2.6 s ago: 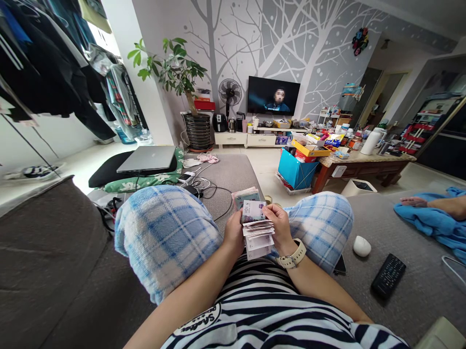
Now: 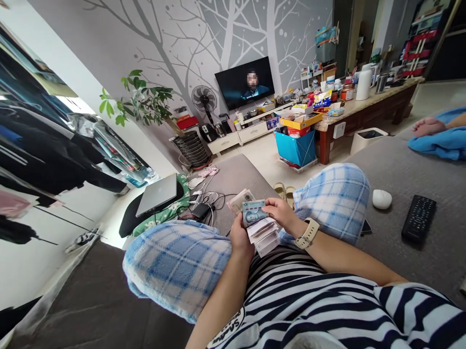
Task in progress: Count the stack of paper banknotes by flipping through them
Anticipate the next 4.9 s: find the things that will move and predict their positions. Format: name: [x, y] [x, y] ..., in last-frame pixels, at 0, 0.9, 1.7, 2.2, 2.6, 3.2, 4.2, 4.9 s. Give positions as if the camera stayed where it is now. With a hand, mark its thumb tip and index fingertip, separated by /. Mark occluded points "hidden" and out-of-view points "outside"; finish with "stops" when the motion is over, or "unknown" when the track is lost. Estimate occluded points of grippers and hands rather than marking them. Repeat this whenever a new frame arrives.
left hand: [245, 210]/[248, 208] [249, 212]/[251, 206] [249, 212]/[252, 209] [249, 214]/[251, 212] [249, 214]/[252, 212] [253, 216]/[253, 212] unknown

